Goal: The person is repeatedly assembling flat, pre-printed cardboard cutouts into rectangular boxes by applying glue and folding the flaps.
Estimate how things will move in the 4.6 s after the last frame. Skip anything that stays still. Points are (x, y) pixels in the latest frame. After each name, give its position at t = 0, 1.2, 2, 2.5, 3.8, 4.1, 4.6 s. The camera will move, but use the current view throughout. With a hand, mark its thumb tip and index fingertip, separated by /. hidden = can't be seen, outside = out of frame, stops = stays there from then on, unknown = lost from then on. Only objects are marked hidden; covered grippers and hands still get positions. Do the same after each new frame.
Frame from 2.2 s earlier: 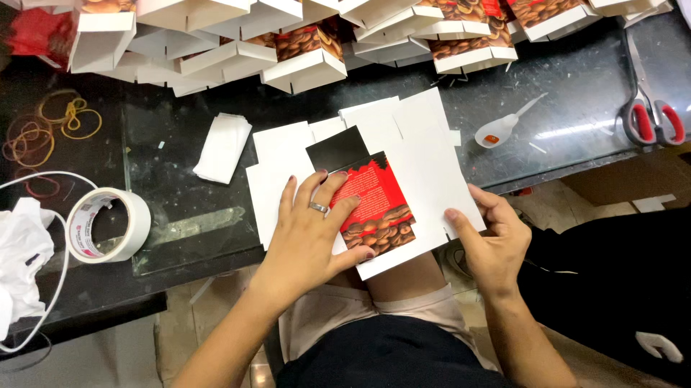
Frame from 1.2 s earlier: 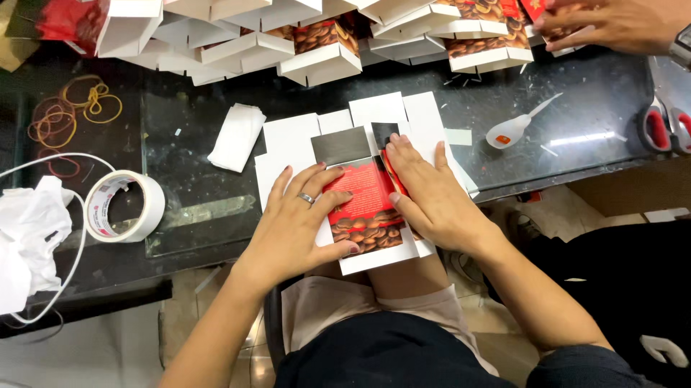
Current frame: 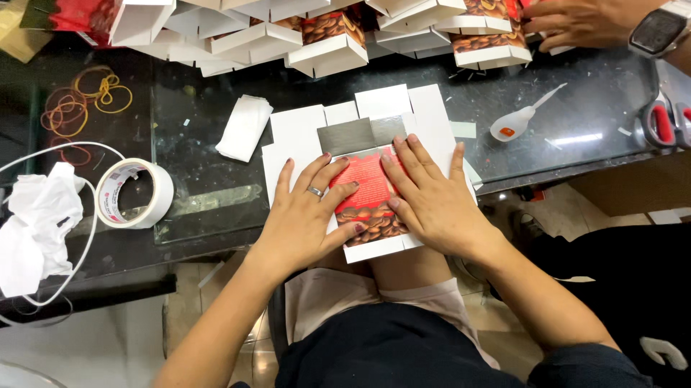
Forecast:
red coffee box cutout: (373, 192) (370, 188) (373, 189) (371, 191) (366, 190) (355, 209) (328, 277)
stack of assembled red coffee boxes: (265, 19) outside outside outside (334, 34) stops
left hand: (364, 228)/(355, 190) outside outside outside (347, 229)/(299, 174) (319, 245)/(293, 190) (292, 281)/(336, 205)
right hand: (390, 202)/(382, 158) (400, 213)/(386, 174) (402, 212)/(388, 173) (402, 213)/(388, 173) (424, 213)/(456, 147) (401, 241)/(413, 174) (377, 307)/(391, 186)

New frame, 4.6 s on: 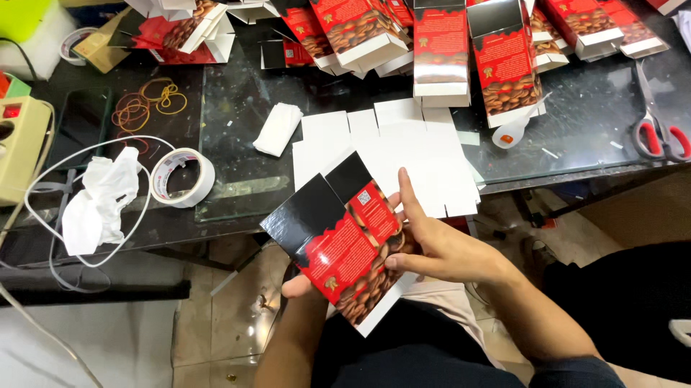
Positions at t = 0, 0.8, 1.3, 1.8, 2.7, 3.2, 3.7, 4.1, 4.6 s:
red coffee box cutout: (343, 242) (352, 276) (356, 254) (367, 252) (421, 249) (396, 226) (236, 52) (258, 53) (258, 53)
small white glue bottle: (510, 134) (510, 134) (510, 134) (510, 134) (510, 134) (510, 134) (510, 134) (507, 164) (517, 156)
folded white tissue: (278, 129) (278, 129) (278, 129) (278, 129) (278, 129) (278, 129) (278, 129) (288, 118) (146, 104)
left hand: (313, 239)/(353, 186) (334, 305)/(388, 233) (348, 319)/(375, 202) (346, 316)/(381, 205) (384, 316)/(424, 251) (360, 247)/(367, 250) (205, 49)/(201, 37) (283, 144)/(291, 129) (133, 133)/(137, 107)
right hand: (386, 270)/(401, 168) (394, 240)/(383, 225) (401, 241)/(398, 240) (398, 255)/(387, 238) (446, 243)/(422, 245) (447, 235)/(418, 212) (456, 216)/(446, 170) (504, 168)/(533, 136) (532, 165)/(514, 130)

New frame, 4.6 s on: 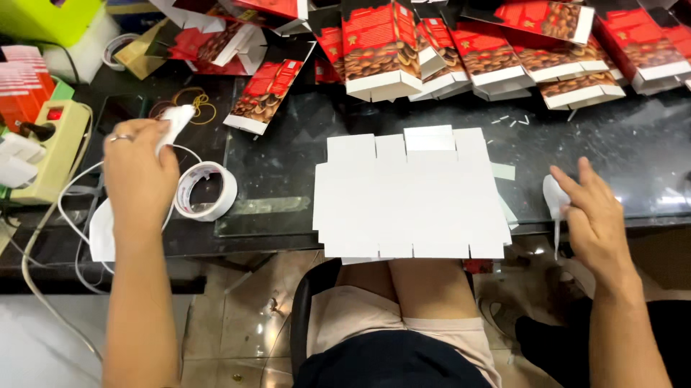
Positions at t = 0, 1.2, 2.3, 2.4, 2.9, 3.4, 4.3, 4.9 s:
red coffee box cutout: (408, 196) (405, 198) (423, 202) stops
small white glue bottle: (556, 199) (414, 228) (500, 191) (497, 190) (492, 188) (490, 187) (500, 243) (546, 186)
folded white tissue: (175, 122) (148, 143) stops
left hand: (159, 150)/(165, 125) (369, 229)/(359, 195) (400, 225)/(404, 189) (399, 226)/(403, 190) (400, 226)/(403, 192) (399, 226)/(402, 192) (401, 227)/(403, 192) (391, 224)/(400, 192)
right hand: (572, 211)/(555, 170) (398, 240)/(396, 231) (486, 189)/(485, 180) (481, 188)/(481, 179) (477, 183)/(477, 175) (475, 183)/(475, 175) (488, 240)/(482, 227) (535, 193)/(543, 166)

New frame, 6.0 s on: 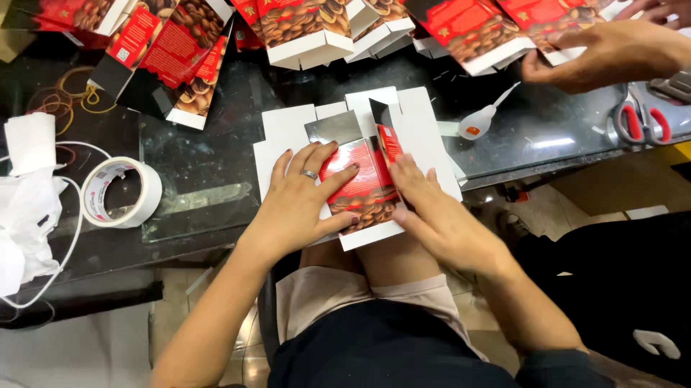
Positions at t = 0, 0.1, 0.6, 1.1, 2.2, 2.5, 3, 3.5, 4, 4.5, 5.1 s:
red coffee box cutout: (362, 178) (361, 181) (353, 183) (356, 189) (364, 200) (371, 215) (393, 276) (397, 287) (380, 318) (367, 283) (165, 95)
left hand: (354, 218)/(354, 171) (353, 221)/(354, 173) (353, 222)/(351, 173) (351, 220)/(351, 170) (345, 199)/(325, 157) (331, 213)/(313, 160) (330, 249)/(315, 197) (401, 302)/(319, 207) (404, 317)/(333, 201) (366, 265)/(316, 199) (159, 135)/(154, 125)
right hand: (395, 217)/(388, 167) (388, 188)/(381, 142) (376, 188)/(374, 147) (392, 215)/(379, 174) (382, 193)/(392, 149) (402, 224)/(411, 178) (410, 213)/(457, 142) (410, 241)/(472, 179) (395, 248)/(434, 155) (397, 214)/(394, 151) (410, 227)/(432, 155)

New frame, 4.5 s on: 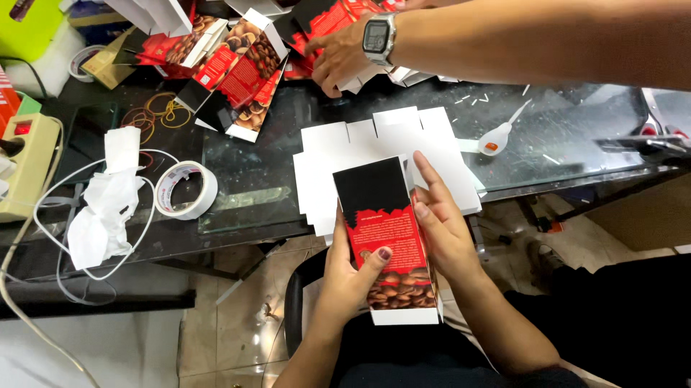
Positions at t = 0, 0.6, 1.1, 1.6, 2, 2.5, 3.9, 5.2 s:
red coffee box cutout: (387, 239) (242, 101) (209, 76) (137, 69) (144, 99) (167, 114) (175, 108) (175, 108)
red coffee box cutout: (378, 149) (378, 149) (378, 149) (378, 149) (378, 149) (378, 149) (370, 144) (399, 147)
left hand: (387, 248)/(346, 195) (226, 138)/(222, 130) (180, 79)/(182, 79) (120, 95)/(124, 99) (127, 120)/(132, 121) (137, 118)/(137, 106) (303, 192)/(295, 165) (368, 196)/(370, 159)
right hand: (415, 204)/(415, 154) (428, 223)/(448, 160) (468, 235)/(472, 190) (465, 230)/(466, 192) (466, 232)/(466, 195) (469, 235)/(465, 199) (362, 218)/(346, 186) (478, 146)/(492, 116)

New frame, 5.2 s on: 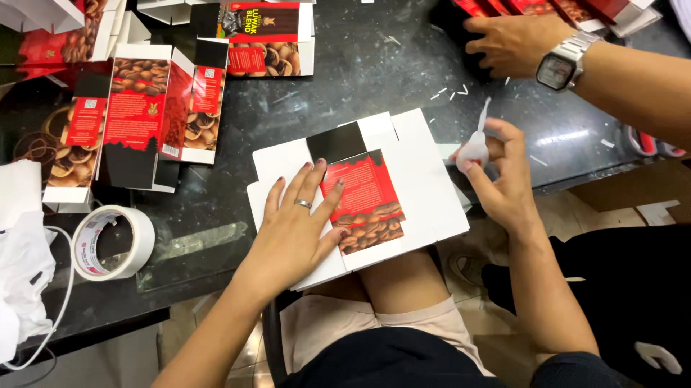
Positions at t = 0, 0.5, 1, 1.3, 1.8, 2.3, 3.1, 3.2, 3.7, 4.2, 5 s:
red coffee box cutout: (378, 192) (379, 195) (378, 194) (378, 194) (378, 193) (378, 191) (379, 195) (379, 194) (368, 198) stops
small white glue bottle: (473, 151) (450, 168) (446, 168) (445, 170) (455, 193) (474, 241) (484, 138) stops
left hand: (343, 228)/(342, 183) (355, 239)/(346, 192) (357, 238)/(346, 191) (357, 238)/(346, 193) (356, 239)/(345, 191) (357, 239)/(346, 191) (357, 244)/(345, 196) (358, 245)/(346, 195) (367, 252)/(349, 199) (362, 252)/(347, 200) (363, 253)/(346, 195)
right hand: (467, 161)/(483, 126) (436, 169)/(438, 158) (430, 169)/(433, 158) (431, 170)/(433, 160) (440, 194)/(441, 181) (454, 246)/(458, 231) (504, 142)/(540, 114) (499, 183)/(501, 162) (417, 234)/(406, 200) (386, 212)/(380, 166) (388, 209)/(377, 167)

